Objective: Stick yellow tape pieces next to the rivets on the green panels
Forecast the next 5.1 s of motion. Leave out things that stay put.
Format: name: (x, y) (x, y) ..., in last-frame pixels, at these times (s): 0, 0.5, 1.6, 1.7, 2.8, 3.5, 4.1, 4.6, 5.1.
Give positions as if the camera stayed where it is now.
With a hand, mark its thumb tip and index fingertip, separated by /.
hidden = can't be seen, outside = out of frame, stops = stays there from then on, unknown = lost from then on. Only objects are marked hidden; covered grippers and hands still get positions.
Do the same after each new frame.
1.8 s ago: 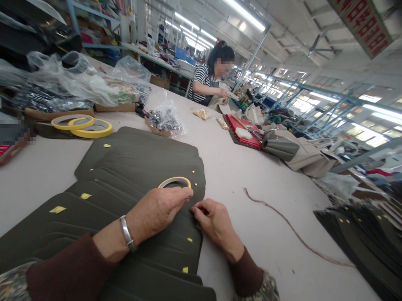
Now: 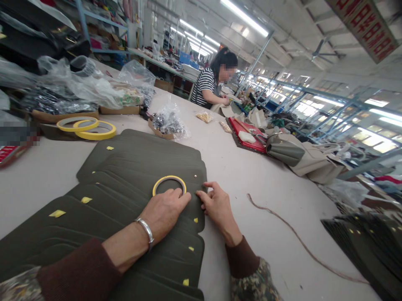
yellow tape roll: (170, 189) (164, 174) (172, 188) (172, 189) (172, 189) (172, 190) (174, 188) (168, 185) (168, 184)
small yellow tape piece: hidden hidden (186, 195) (187, 198) (194, 202) hidden hidden hidden hidden
small yellow tape piece: hidden hidden hidden hidden hidden hidden (190, 196) (196, 187) hidden
left hand: (181, 202)/(183, 205) (176, 185)/(179, 187) (183, 199)/(187, 194) (183, 199)/(187, 197) (185, 203)/(185, 207) (185, 199)/(194, 187) (185, 196)/(186, 200) (181, 197)/(182, 200) (181, 195)/(180, 198)
right hand: (199, 192)/(199, 189) (199, 190)/(195, 191) (194, 200)/(187, 203) (195, 201)/(188, 204) (198, 201)/(198, 199) (197, 202)/(193, 204) (195, 199)/(189, 202) (198, 185)/(197, 189) (195, 185)/(194, 183)

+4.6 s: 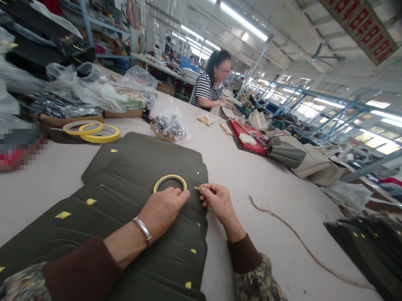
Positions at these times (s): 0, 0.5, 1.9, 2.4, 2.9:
left hand: (183, 199)/(184, 203) (182, 197)/(182, 200) (184, 197)/(191, 185) unknown
right hand: (200, 188)/(198, 191) (197, 188)/(195, 185) (193, 196)/(187, 196) unknown

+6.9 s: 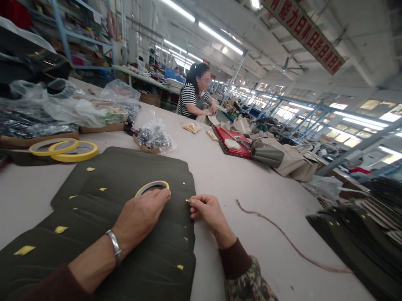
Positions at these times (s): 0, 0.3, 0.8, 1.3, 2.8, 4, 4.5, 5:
yellow tape roll: (152, 193) (151, 190) (154, 188) (153, 194) (160, 194) (158, 201) (161, 199) (162, 200)
small yellow tape piece: hidden hidden hidden hidden (186, 199) (182, 214) hidden hidden
left hand: (168, 200)/(169, 202) (164, 200)/(167, 203) (165, 198)/(169, 199) (164, 200)/(169, 207) (168, 207)/(173, 209) (167, 214)/(172, 218) (171, 208)/(181, 196) (172, 208)/(177, 205)
right hand: (190, 199)/(190, 202) (187, 200)/(186, 204) (189, 200)/(188, 203) (181, 218)/(179, 220) (186, 198)/(188, 201) (184, 216)/(180, 221) (184, 211)/(180, 215) (182, 208)/(177, 212)

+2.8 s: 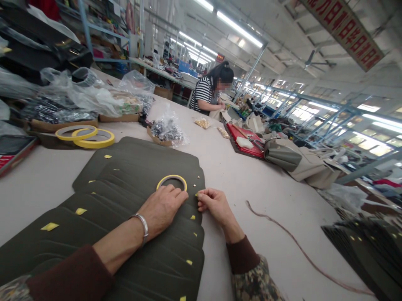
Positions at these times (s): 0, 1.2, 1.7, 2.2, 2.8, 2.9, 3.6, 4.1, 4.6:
yellow tape roll: (171, 186) (169, 193) (173, 192) (174, 193) (167, 188) (167, 188) (164, 182) (170, 174) (174, 184)
small yellow tape piece: (197, 195) (192, 209) hidden hidden hidden hidden hidden hidden hidden
small yellow tape piece: hidden hidden hidden (187, 200) (196, 194) (195, 195) (195, 195) (191, 216) (191, 216)
left hand: (179, 200)/(183, 203) (178, 207)/(182, 212) (182, 203)/(193, 192) (183, 203)/(187, 200) (181, 200)/(182, 204) (178, 200)/(180, 204) (177, 192)/(179, 196) (179, 187)/(181, 190) (183, 196)/(192, 188)
right hand: (197, 194)/(198, 196) (194, 211)/(190, 215) (194, 206)/(191, 210) (193, 204)/(187, 207) (197, 192)/(197, 195) (196, 193)/(196, 197) (196, 195)/(194, 198) (201, 191)/(196, 190) (197, 196)/(193, 191)

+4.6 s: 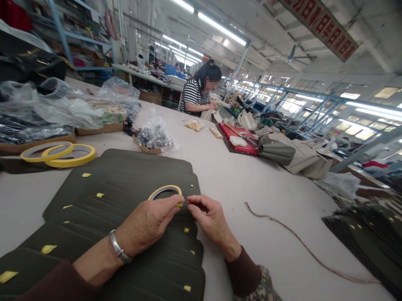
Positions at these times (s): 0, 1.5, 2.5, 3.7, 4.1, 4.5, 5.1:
yellow tape roll: (165, 197) (164, 199) (164, 196) (165, 199) (163, 195) (160, 195) (159, 191)
small yellow tape piece: hidden hidden hidden (184, 207) (197, 196) (190, 196) (189, 197)
left hand: (176, 209)/(185, 199) (175, 214)/(178, 219) (176, 209)/(182, 206) (178, 209)/(181, 210) (177, 208)/(179, 211) (172, 208)/(175, 211) (173, 202)/(173, 205)
right hand: (191, 207)/(186, 202) (196, 210)/(192, 215) (190, 213)/(189, 223) (189, 210)/(184, 214) (195, 196)/(196, 199) (191, 196)/(190, 201) (191, 197)/(189, 199)

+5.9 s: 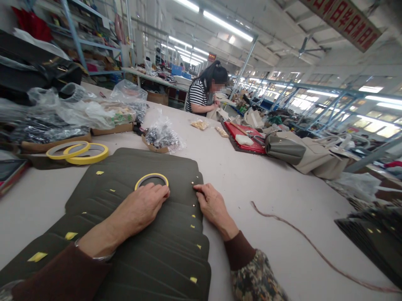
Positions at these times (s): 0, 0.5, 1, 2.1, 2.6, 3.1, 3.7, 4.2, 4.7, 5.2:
yellow tape roll: (151, 185) (148, 189) (168, 195) (164, 196) (164, 196) (164, 195) (169, 197) (168, 194) (163, 194) (162, 195)
small yellow tape piece: hidden hidden (181, 196) (194, 206) (192, 206) hidden hidden hidden hidden hidden
small yellow tape piece: hidden hidden hidden hidden hidden hidden (183, 200) (187, 199) (191, 193) (191, 193)
left hand: (165, 197)/(164, 203) (163, 200)/(164, 202) (178, 202)/(184, 190) (177, 209)/(179, 212) (179, 208)/(179, 213) (177, 206)/(181, 208) (180, 206)/(187, 196) (180, 202)/(182, 208) (175, 204)/(178, 207) (177, 207)/(178, 211)
right hand: (199, 194)/(193, 189) (200, 193)/(195, 186) (187, 204)/(182, 201) (195, 205)/(197, 208) (195, 205)/(194, 203) (194, 206)/(191, 210) (188, 205)/(183, 206) (190, 199)/(189, 202) (193, 192)/(192, 197) (193, 192)/(192, 195)

